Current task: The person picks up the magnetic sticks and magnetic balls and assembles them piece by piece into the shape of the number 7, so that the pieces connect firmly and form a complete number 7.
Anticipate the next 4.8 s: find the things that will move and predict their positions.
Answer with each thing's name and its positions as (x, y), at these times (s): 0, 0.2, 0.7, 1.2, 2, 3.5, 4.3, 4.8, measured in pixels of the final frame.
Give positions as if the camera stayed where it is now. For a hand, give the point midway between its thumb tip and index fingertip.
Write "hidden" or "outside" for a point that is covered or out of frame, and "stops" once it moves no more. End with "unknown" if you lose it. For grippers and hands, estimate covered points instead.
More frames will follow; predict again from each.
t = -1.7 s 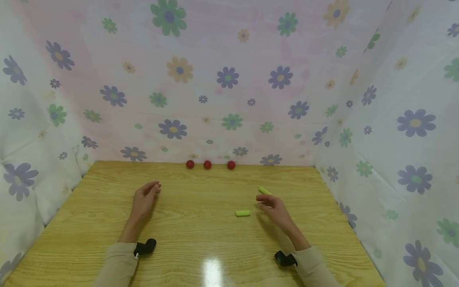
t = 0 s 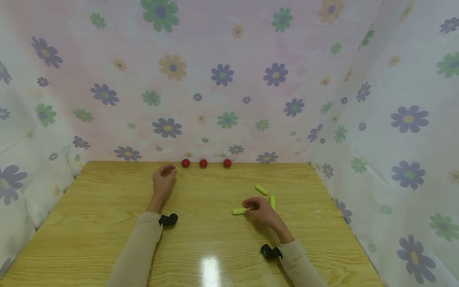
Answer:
red magnetic ball: (186, 163) (186, 163) (186, 163) (186, 163) (183, 167) (187, 173) (192, 178) (194, 182)
short yellow-green magnetic stick: (240, 211) (240, 211) (239, 211) (239, 212) (240, 211) (238, 205) (232, 203) (228, 200)
left hand: (178, 168) (182, 166) (190, 159) (193, 162) (189, 167) (192, 174) (197, 179) (199, 181)
right hand: (248, 209) (249, 209) (248, 211) (247, 211) (246, 212) (244, 206) (239, 204) (235, 202)

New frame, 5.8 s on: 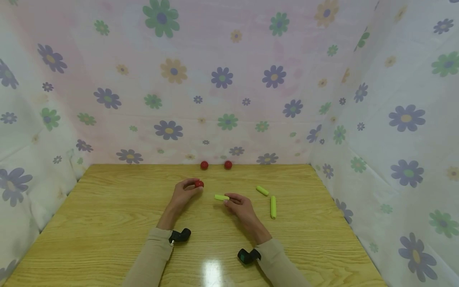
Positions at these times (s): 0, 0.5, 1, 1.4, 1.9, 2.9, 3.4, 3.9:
short yellow-green magnetic stick: (222, 198) (222, 195) (220, 192) (218, 191) (216, 189) stops
right hand: (229, 199) (229, 196) (227, 193) (225, 191) (224, 190) (222, 190) stops

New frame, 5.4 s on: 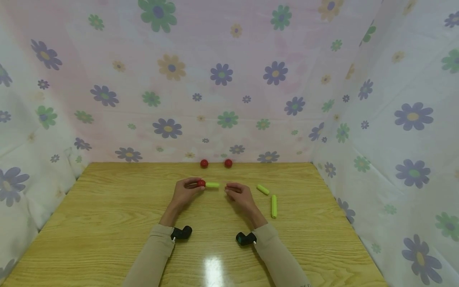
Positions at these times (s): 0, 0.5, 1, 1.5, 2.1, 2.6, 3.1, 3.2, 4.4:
right hand: (230, 188) (233, 189) (237, 182) (240, 172) (234, 166) (231, 163) (233, 164) (233, 164) (232, 172)

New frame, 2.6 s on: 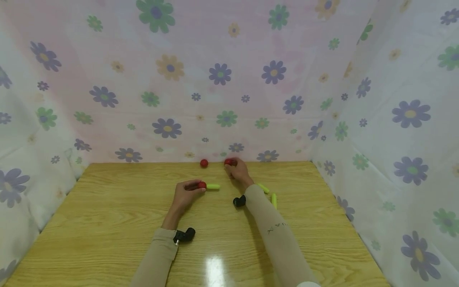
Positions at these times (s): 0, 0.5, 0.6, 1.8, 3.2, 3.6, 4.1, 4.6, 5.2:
red magnetic ball: (229, 163) (230, 163) (230, 163) (229, 171) (226, 182) stops
right hand: (231, 163) (232, 163) (233, 163) (231, 171) (228, 184) stops

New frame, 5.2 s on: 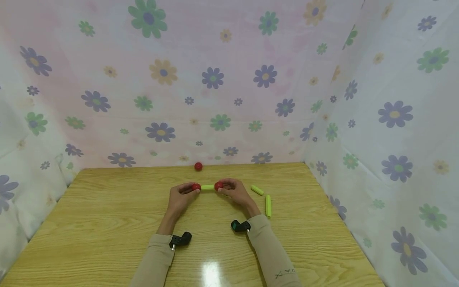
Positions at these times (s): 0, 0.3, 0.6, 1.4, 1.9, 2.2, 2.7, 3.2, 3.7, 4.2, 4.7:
right hand: (222, 187) (223, 187) (224, 187) (225, 188) (225, 188) (225, 187) (227, 188) (229, 190) (231, 195) (235, 198) (250, 195)

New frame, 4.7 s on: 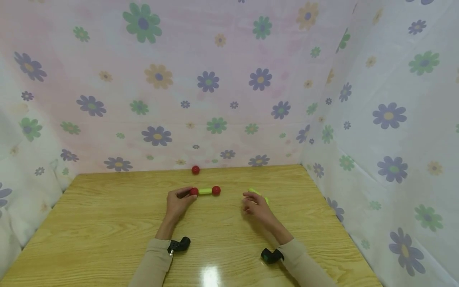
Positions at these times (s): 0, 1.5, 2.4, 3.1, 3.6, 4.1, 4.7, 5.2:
long yellow-green magnetic stick: hidden (268, 207) (268, 206) (270, 206) (270, 206) (263, 209) (239, 217) (230, 219)
right hand: (248, 198) (271, 204) (272, 205) (275, 202) (274, 203) (267, 205) (244, 213) (234, 214)

